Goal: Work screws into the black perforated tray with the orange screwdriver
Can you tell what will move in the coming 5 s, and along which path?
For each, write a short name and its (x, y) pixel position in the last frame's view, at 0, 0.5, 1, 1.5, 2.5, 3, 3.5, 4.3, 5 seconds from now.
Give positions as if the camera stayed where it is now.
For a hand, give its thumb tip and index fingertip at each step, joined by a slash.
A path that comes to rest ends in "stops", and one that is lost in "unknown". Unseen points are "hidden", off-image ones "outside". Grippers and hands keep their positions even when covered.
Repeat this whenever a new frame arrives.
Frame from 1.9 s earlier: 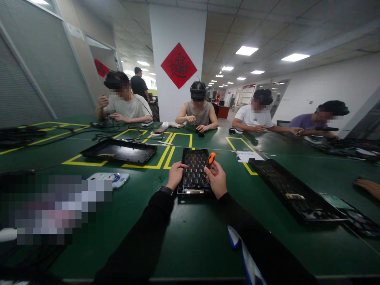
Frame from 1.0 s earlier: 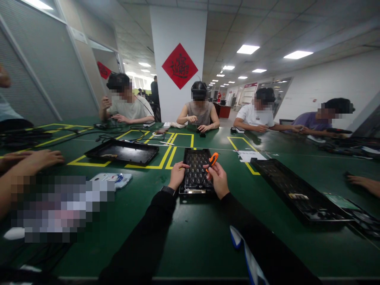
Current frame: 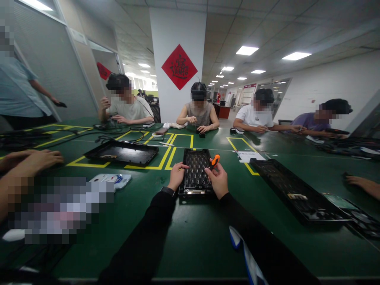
right hand: (207, 169)/(211, 161) (209, 168)/(209, 161) (209, 167)/(210, 161) (206, 170)/(211, 161) (209, 168)/(209, 162) (207, 169)/(210, 162) (209, 168)/(210, 162) (212, 168)/(212, 162) (214, 167)/(217, 165)

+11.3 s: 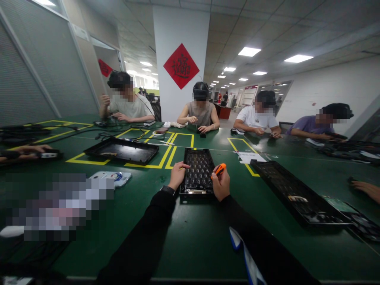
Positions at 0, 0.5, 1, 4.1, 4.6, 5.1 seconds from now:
orange and black screwdriver: (218, 172) (218, 172) (215, 169) (213, 165) stops
right hand: (214, 174)/(214, 172) (214, 174)/(214, 172) (208, 171)/(213, 166) (211, 170)/(212, 165) stops

